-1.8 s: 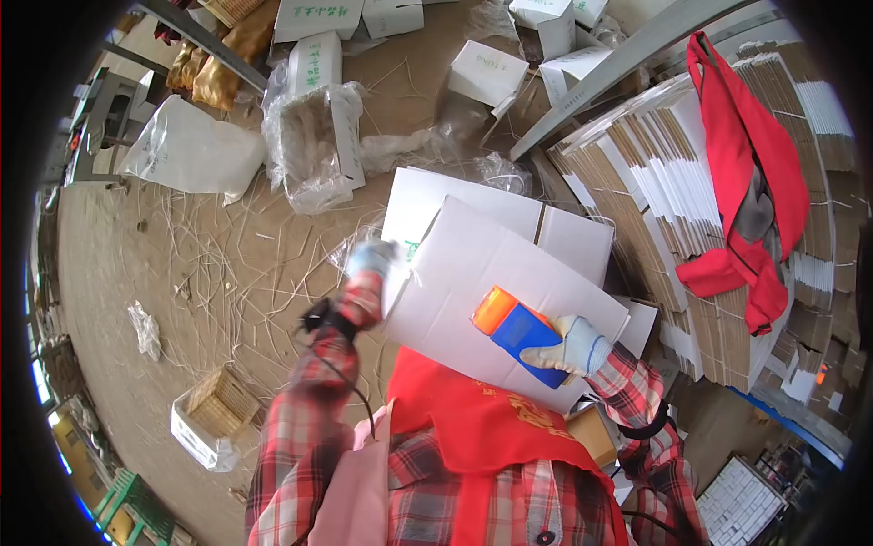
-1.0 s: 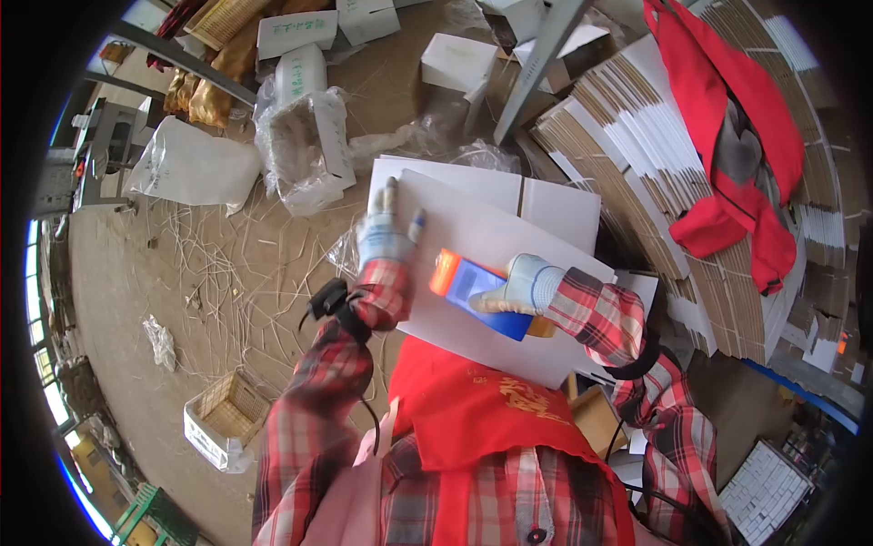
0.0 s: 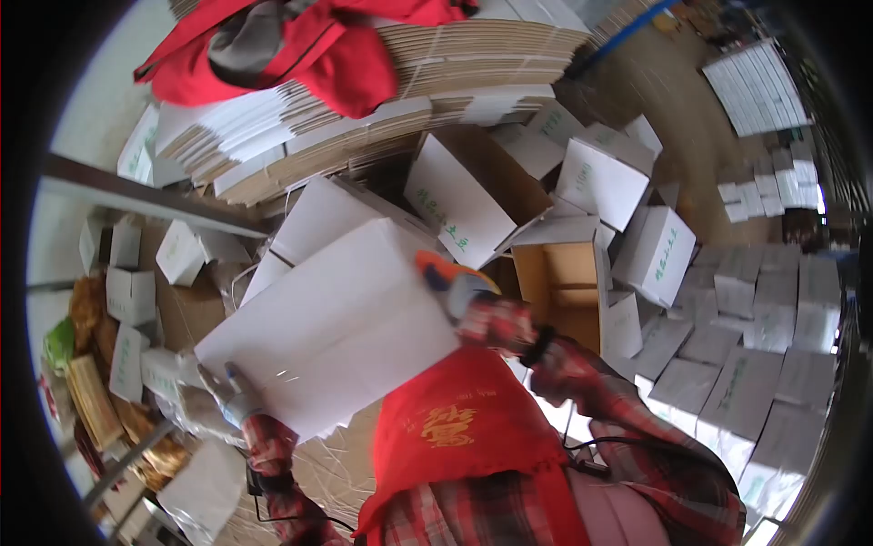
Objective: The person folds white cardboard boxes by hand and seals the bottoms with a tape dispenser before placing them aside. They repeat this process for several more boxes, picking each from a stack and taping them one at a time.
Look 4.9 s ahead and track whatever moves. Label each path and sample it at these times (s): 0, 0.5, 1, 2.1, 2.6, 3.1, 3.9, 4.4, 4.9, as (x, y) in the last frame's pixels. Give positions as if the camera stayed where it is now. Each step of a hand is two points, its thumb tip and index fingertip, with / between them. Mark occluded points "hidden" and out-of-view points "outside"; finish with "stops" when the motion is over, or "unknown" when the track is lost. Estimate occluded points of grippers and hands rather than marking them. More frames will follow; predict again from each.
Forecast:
orange and blue tape dispenser: (447, 277) (609, 357) (352, 284) (277, 314) (246, 277) (250, 240) (337, 285) (370, 332) (355, 296)
white cardboard box with green lettering: (334, 328) (685, 207) hidden (640, 262) stops
white cardboard box with green lettering: (314, 225) (314, 225) (307, 319) (273, 392) (273, 368) (270, 408) (317, 421) (290, 434) (312, 412)
left hand: (227, 364)/(199, 366) (498, 318)/(493, 282) (304, 423)/(298, 428) (193, 458)/(183, 447) (295, 372)/(273, 351) (305, 483)/(302, 471) (357, 372)/(369, 359) (261, 486)/(250, 468) (340, 395)/(338, 364)
right hand: (469, 319)/(478, 312) (608, 339)/(603, 337) (363, 310)/(359, 273) (292, 352)/(284, 309) (263, 312)/(259, 272) (252, 282)/(269, 237) (348, 329)/(344, 283) (389, 368)/(390, 320) (339, 320)/(353, 293)

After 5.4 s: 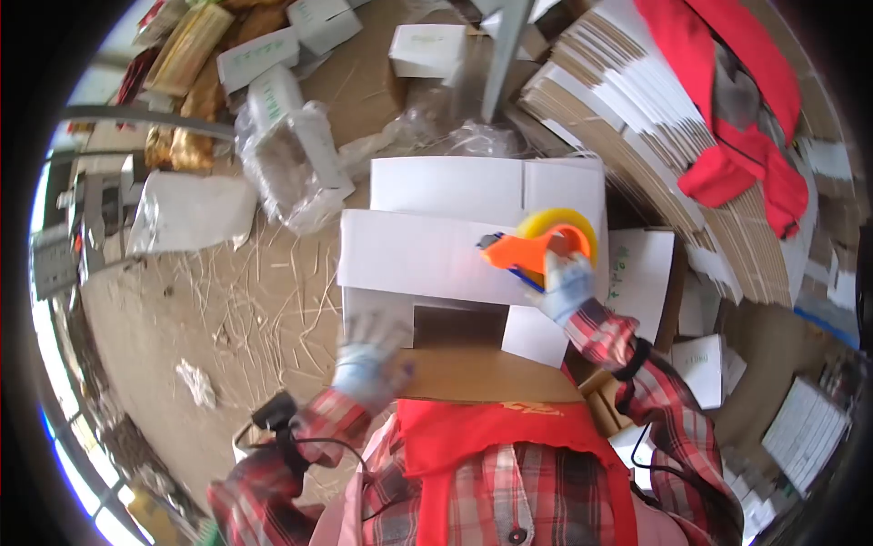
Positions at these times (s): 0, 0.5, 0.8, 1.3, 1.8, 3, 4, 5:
orange and blue tape dispenser: (536, 248) (499, 248) (399, 310) (399, 311) (458, 308) (582, 296) (572, 309) (625, 322)
white cardboard box with green lettering: (457, 307) (449, 284) (443, 272) (439, 277) (460, 281) (482, 287) (731, 364) (731, 364)
white cardboard box with green lettering: (484, 188) (484, 188) (484, 188) (484, 188) (484, 188) (484, 188) (482, 234) (498, 310)
left hand: (408, 366)/(410, 332) (351, 240)/(323, 230) (337, 264)/(316, 249) (359, 289)/(371, 289) (368, 255)/(368, 256) (384, 236)/(349, 223) (399, 293)/(385, 285) (347, 326)/(359, 300)
right hand: (523, 288)/(543, 253) (496, 292)/(514, 255) (403, 331)/(409, 302) (400, 329)/(411, 306) (453, 325)/(473, 304) (587, 328)/(595, 323) (554, 324)/(577, 318) (597, 332)/(633, 318)

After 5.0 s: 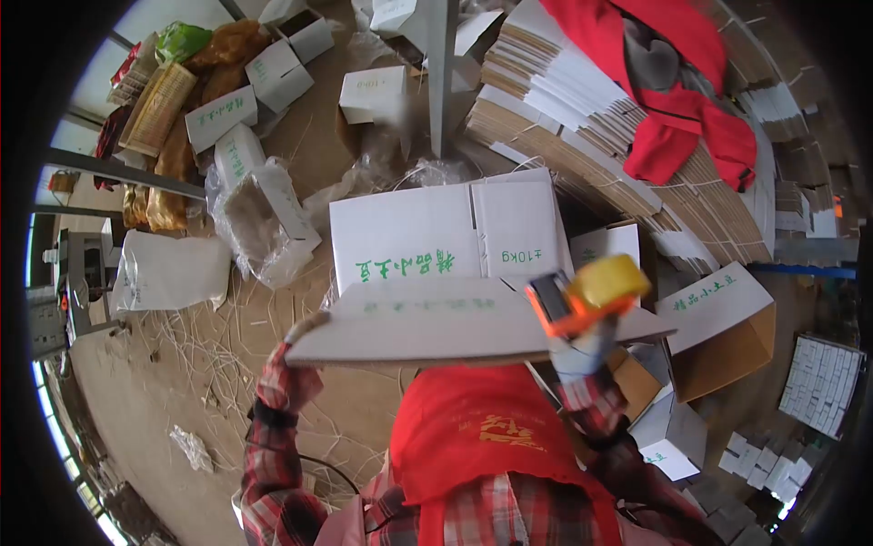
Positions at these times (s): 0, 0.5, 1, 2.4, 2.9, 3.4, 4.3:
orange and blue tape dispenser: (584, 296) (554, 244) (613, 207) (590, 294) (569, 294) (550, 151) (476, 282)
white cardboard box with green lettering: (464, 325) (476, 310) (475, 300) (465, 339) (463, 335) (458, 338) (459, 307)
left hand: (303, 340)/(315, 317) (518, 341)/(525, 295) (565, 413)/(550, 381) (539, 322)/(536, 315) (463, 345)/(475, 309) (494, 337)/(516, 309) (392, 273)/(372, 246)
right hand: (558, 314)/(591, 289) (536, 279)/(571, 249) (582, 229)/(611, 214) (597, 337)/(608, 295) (559, 329)/(582, 292) (543, 179)/(560, 167) (487, 304)/(477, 280)

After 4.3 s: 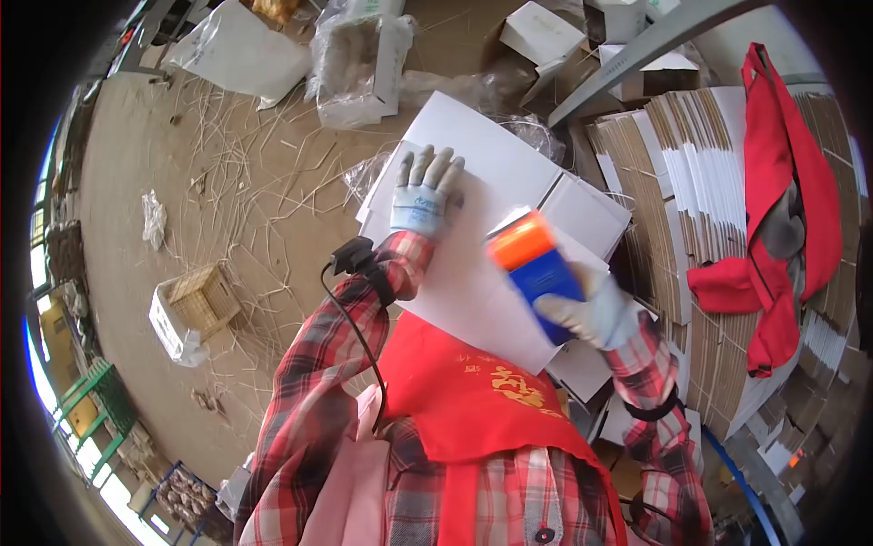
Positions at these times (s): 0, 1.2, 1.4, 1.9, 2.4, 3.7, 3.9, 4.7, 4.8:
orange and blue tape dispenser: (537, 273) (488, 284) (494, 282) (573, 330) (587, 299) (542, 303) (539, 270) (596, 299) (612, 272)
white cardboard box with green lettering: (484, 266) (449, 243) (467, 246) (525, 268) (536, 269) (621, 536) stops
white cardboard box with green lettering: (511, 171) (511, 171) (511, 171) (511, 171) (511, 171) (490, 212) (489, 222) (485, 271) (485, 254)
left hand: (458, 196)/(460, 160) (398, 212)/(396, 213) (385, 229)/(379, 214) (438, 203)/(419, 162) (414, 182)/(382, 157) (381, 204)/(371, 198) (385, 198)/(374, 193) (316, 197)/(347, 191) (321, 147)/(341, 131)
right hand: (535, 301)/(535, 269) (485, 296)/(503, 288) (485, 295)/(513, 287) (579, 351)/(586, 330) (597, 300)/(598, 306) (522, 312)/(545, 318) (520, 280)/(547, 281) (565, 312)/(609, 309) (571, 282)/(623, 282)

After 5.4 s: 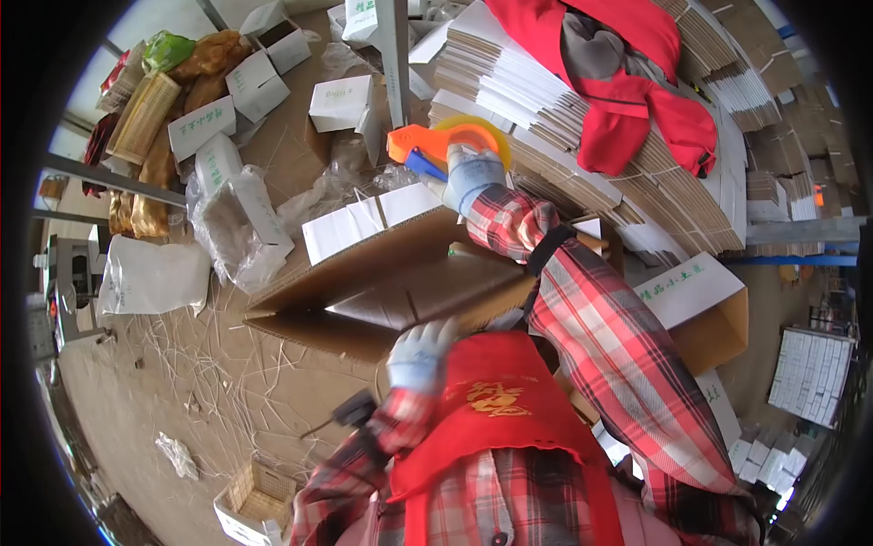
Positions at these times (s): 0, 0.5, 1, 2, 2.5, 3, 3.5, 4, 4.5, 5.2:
orange and blue tape dispenser: (443, 149) (451, 149) (497, 167) (507, 298) (499, 297) (448, 143) (419, 232) (336, 332) (528, 211) (342, 319)
white cardboard box with green lettering: (416, 287) (469, 300) (413, 332) (400, 340) (402, 333) (407, 335) (392, 315) (406, 294) (407, 289) (379, 285)
left hand: (448, 349)/(449, 321) (539, 346)/(534, 320) (484, 366)/(491, 360) (472, 327)/(470, 319) (376, 331)/(386, 299) (423, 325)/(443, 298) (311, 321)/(292, 295) (313, 284)/(290, 262) (294, 287)/(270, 290) (295, 294)/(272, 286)
right hand: (426, 182)/(455, 161) (428, 174)/(458, 155) (471, 173)/(495, 169) (505, 331)/(521, 305) (490, 330)/(514, 301) (444, 171)/(459, 157) (420, 264)/(431, 225) (343, 340)/(353, 324) (511, 212)/(530, 211) (349, 328)/(357, 300)

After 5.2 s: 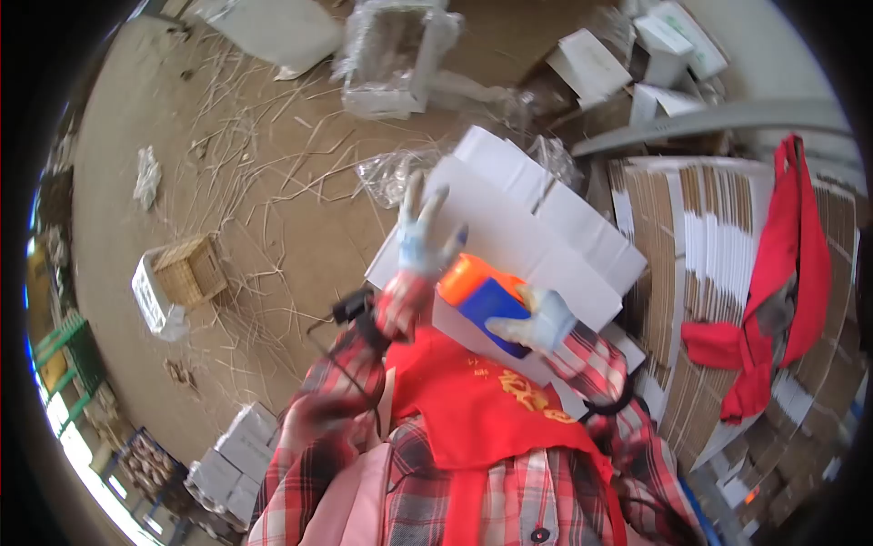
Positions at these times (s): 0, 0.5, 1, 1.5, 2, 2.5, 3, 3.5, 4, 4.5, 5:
orange and blue tape dispenser: (487, 302) (492, 300) (504, 305) (520, 318) (601, 348) (561, 449) outside (524, 442) (559, 411) (559, 310) (626, 340)
white cardboard box with green lettering: (505, 266) (509, 280) (498, 276) (521, 287) (485, 269) (587, 332) outside (451, 542) (451, 542) hidden hidden
left hand: (462, 227)/(446, 193) (438, 240)/(445, 244) (415, 207)/(411, 200) (472, 231)/(462, 186) (484, 213)/(481, 177) (654, 317)/(666, 270) outside (504, 334)/(509, 321) (483, 306)/(482, 292) (447, 279)/(433, 263) (420, 276)/(412, 279)
right hand: (495, 326)/(509, 294) (493, 327)/(497, 302) (500, 317)/(510, 313) (526, 344)/(540, 334) (587, 371)/(591, 359) (569, 443)/(566, 430) outside (521, 441)/(515, 435) (551, 410)/(558, 409) (549, 317)/(566, 318) (612, 334)/(617, 348)

